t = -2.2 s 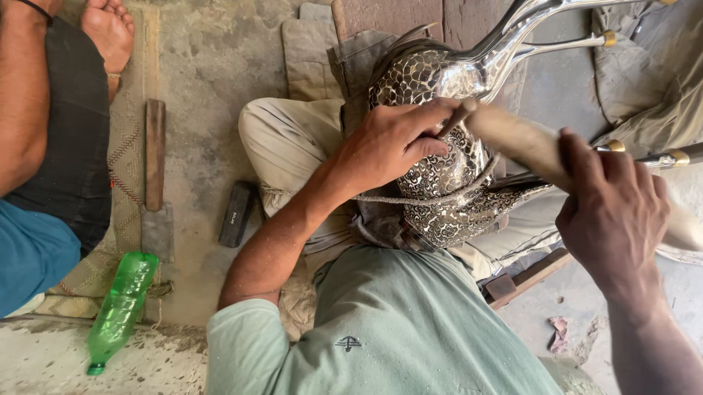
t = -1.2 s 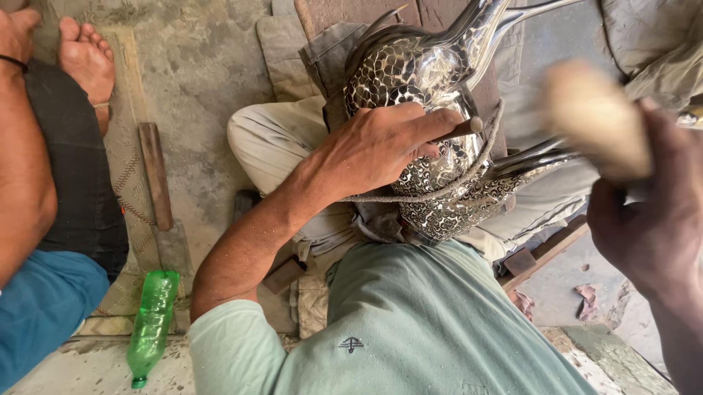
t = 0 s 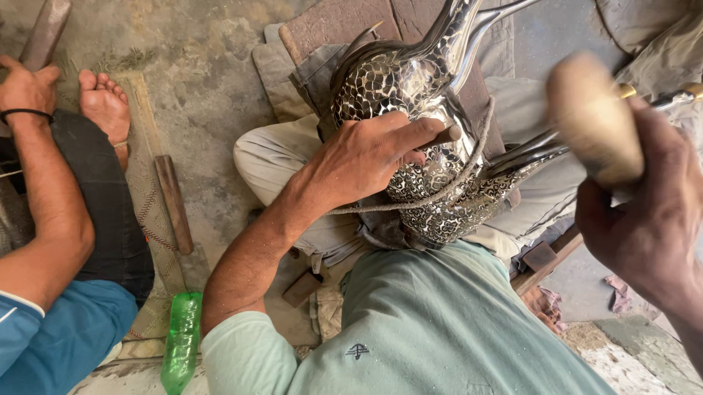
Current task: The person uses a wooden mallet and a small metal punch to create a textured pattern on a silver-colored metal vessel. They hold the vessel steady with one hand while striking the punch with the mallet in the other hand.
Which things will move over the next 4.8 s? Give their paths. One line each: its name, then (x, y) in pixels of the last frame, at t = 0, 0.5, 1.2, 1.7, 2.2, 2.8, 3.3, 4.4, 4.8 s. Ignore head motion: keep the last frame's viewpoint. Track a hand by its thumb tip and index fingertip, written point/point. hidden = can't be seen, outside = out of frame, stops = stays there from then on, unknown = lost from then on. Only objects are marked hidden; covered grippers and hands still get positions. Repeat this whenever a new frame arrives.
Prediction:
flat wooden mallet stick: (610, 143) (567, 121) (558, 144) (632, 115) (583, 141) (663, 141) (575, 155) (664, 93) (576, 103)
small rod-shaped punch: (440, 137) (419, 114) (435, 118) (440, 125) (441, 127) (442, 129) (447, 128) (428, 102) (434, 107)
left hand: (425, 154)/(446, 125) (424, 146)/(422, 106) (430, 146)/(441, 102) (430, 148)/(456, 108) (428, 148)/(454, 108) (426, 148)/(454, 112) (428, 147)/(451, 113) (429, 131)/(433, 88) (432, 130)/(434, 94)
right hand: (609, 171)/(613, 111) (589, 142)/(572, 90) (593, 164)/(563, 117) (597, 153)/(636, 101) (600, 166)/(624, 106) (585, 177)/(629, 128) (597, 186)/(639, 132) (610, 130)/(627, 69) (597, 128)/(602, 62)

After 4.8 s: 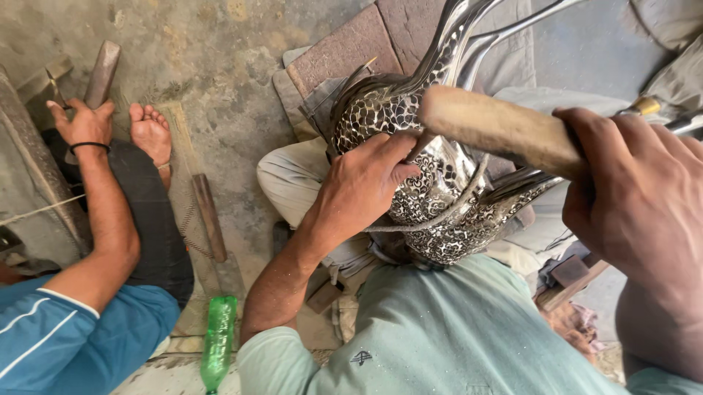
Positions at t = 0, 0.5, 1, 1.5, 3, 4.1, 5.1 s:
flat wooden mallet stick: (555, 145) (676, 187) (601, 224) (602, 245) (542, 194) (638, 183) (579, 218)
small rod-shaped punch: (418, 146) (323, 187) (396, 302) outside (390, 195) (402, 200) (406, 203)
left hand: (418, 167)/(417, 134) (354, 200)/(338, 193) outside outside (390, 207)/(388, 193) (389, 198)/(395, 199) (389, 198)/(397, 200)
right hand: (579, 169)/(576, 107) (614, 201)/(662, 172) (568, 205)/(585, 193) (568, 225)/(577, 213) (554, 201)/(547, 169) (601, 196)/(608, 188) (561, 216)/(552, 201)

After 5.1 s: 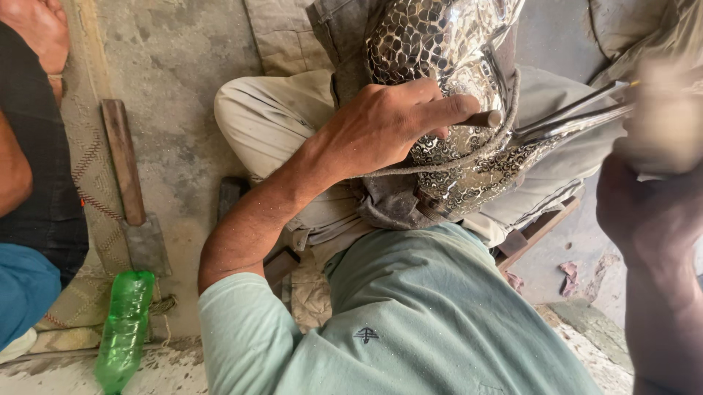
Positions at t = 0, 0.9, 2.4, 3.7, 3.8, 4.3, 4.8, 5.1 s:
flat wooden mallet stick: (668, 137) (678, 165) (672, 86) (639, 106) (592, 118) (584, 107) outside (666, 184)
small rod-shaped punch: (477, 120) (424, 118) (427, 120) (417, 129) (402, 137) (358, 130) (316, 124) (305, 153)
left hand: (443, 119)/(479, 108) (430, 128)/(438, 106) (429, 134)/(436, 109) (416, 132)/(427, 116) (415, 134)/(427, 118) (422, 132)/(429, 108) (347, 130)/(332, 118) (335, 158)/(315, 145)
right hand: (633, 143)/(648, 118) (633, 157)/(636, 159) (624, 112)/(628, 93) (633, 112)/(633, 71) (629, 109)/(630, 71) (616, 117)/(610, 78) (648, 163)/(667, 144) (613, 190)/(659, 166)

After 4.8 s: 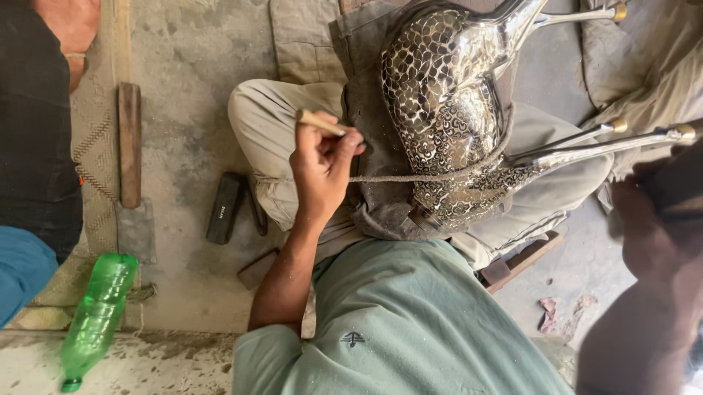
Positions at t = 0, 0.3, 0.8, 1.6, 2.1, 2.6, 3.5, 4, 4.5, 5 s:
flat wooden mallet stick: (676, 187) (637, 221) (655, 174) (632, 167) (665, 125) (671, 126) outside outside (698, 95) (622, 50)
small rod-shaped punch: (325, 125) (310, 151) (358, 156) (364, 99) (418, 35) (409, 58) (566, 26) (524, 68) (508, 112) (501, 136)
left hand: (353, 135)/(340, 122) (338, 159)/(321, 146) (385, 166)/(369, 155) (392, 111)/(371, 95) (443, 52)/(431, 14) (438, 71)/(419, 47) (582, 47)/(579, 9) (548, 94)/(526, 56) (533, 127)/(518, 106) (526, 132)/(515, 128)
right hand: (621, 197)/(638, 182) (590, 221)/(632, 204) (586, 214)/(607, 156) (586, 214)/(582, 172) (608, 184)/(623, 177) (613, 180)/(620, 181) (689, 106)/outside (689, 109)/outside (676, 117)/outside (674, 56)/(648, 22)

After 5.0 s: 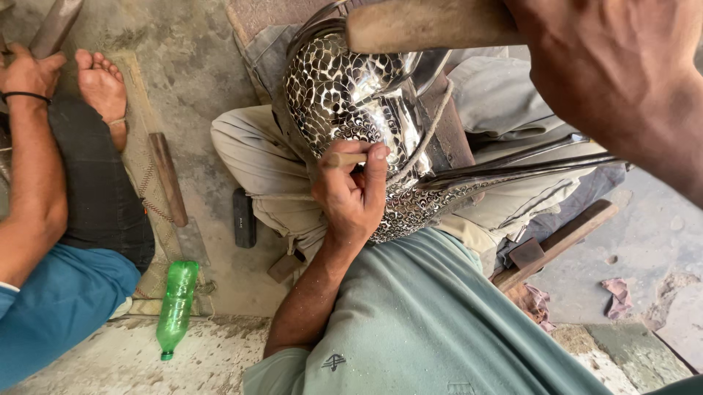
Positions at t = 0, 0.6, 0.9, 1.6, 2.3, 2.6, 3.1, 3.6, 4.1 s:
flat wooden mallet stick: (489, 22) (460, 84) (429, 100) (411, 111) (394, 104) (439, 103) (426, 102) (470, 97) (517, 25)
small rod-shaped punch: (349, 159) hidden hidden hidden hidden hidden hidden hidden (350, 110)
left hand: (380, 148)/(364, 148) (376, 152)/(368, 147) (378, 153)/(370, 142) (378, 155)/(370, 144) (374, 154)/(371, 142) (375, 155)/(367, 147) (369, 152)/(364, 154) (344, 139)/(335, 135) (371, 118)/(360, 119)
right hand: (557, 12)/outside (474, 72)/(444, 35) (478, 95)/(444, 52) (445, 94)/(416, 60) (425, 91)/(413, 58) (428, 97)/(426, 65) (446, 85)/(439, 53) (512, 87)/(504, 48) (528, 96)/outside

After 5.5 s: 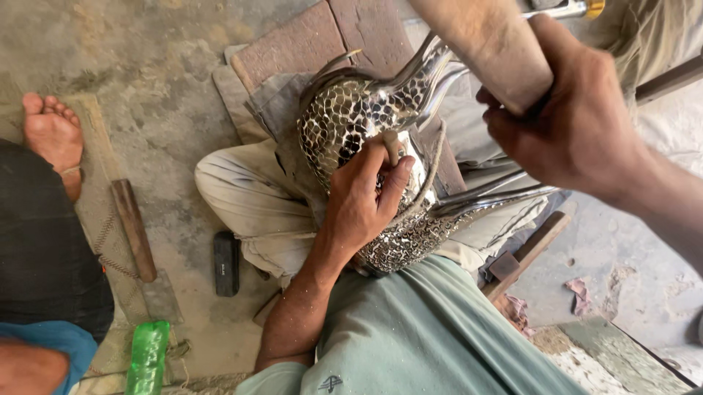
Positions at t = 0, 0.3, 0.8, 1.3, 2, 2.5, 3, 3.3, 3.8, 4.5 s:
flat wooden mallet stick: (511, 60) (495, 106) (461, 90) (474, 101) (550, 45) (497, 91) (504, 57) (502, 68) (503, 55) (502, 56)
small rod-shaped punch: (392, 148) (395, 160) (392, 150) (392, 150) (399, 120) (396, 144) (401, 126) (400, 131) (400, 124) (400, 123)
left hand: (411, 160)/(397, 162) (410, 162)/(394, 165) (409, 162)/(399, 157) (410, 160)/(400, 152) (413, 140)/(406, 104) (409, 151)/(404, 136) (420, 139)/(406, 137) (417, 140)/(403, 139) (417, 139)/(406, 136) (415, 142)/(408, 123)
right hand: (496, 107)/(491, 58) (499, 116)/(499, 74) (490, 110)/(492, 75) (505, 111)/(494, 72) (532, 76)/(538, 24) (522, 97)/(506, 54) (530, 76)/(526, 22) (511, 83)/(507, 35) (523, 85)/(506, 50) (524, 87)/(514, 45)

